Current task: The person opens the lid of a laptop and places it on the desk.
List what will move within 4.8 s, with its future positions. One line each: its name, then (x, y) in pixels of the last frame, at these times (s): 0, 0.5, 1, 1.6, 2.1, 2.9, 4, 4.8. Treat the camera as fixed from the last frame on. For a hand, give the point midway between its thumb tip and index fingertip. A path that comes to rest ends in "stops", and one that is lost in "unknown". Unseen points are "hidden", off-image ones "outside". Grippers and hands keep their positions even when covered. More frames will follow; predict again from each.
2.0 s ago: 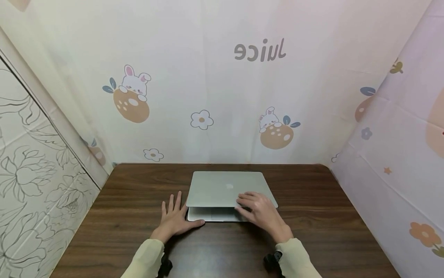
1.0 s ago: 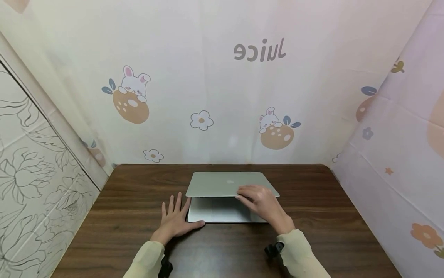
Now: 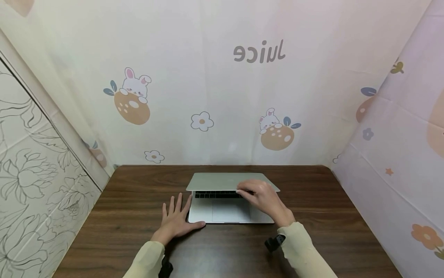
right hand: (244, 193) (243, 188) (243, 182) (244, 176) (243, 172) (243, 168) (243, 165) (243, 162)

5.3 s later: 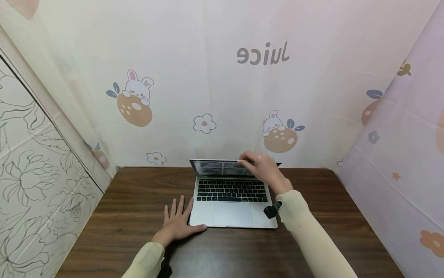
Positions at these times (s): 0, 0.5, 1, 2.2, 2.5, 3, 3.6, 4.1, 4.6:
right hand: (246, 163) (246, 162) (245, 159) (245, 155) (245, 154) (245, 153) (244, 151) (244, 148) (243, 147)

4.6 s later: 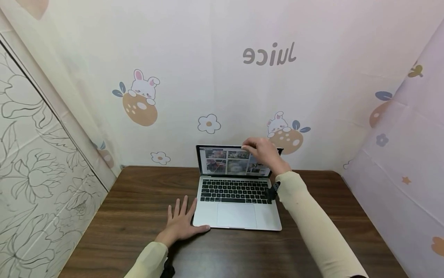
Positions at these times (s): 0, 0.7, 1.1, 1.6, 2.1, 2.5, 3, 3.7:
right hand: (248, 148) (249, 144) (249, 142) (248, 140) (248, 139) stops

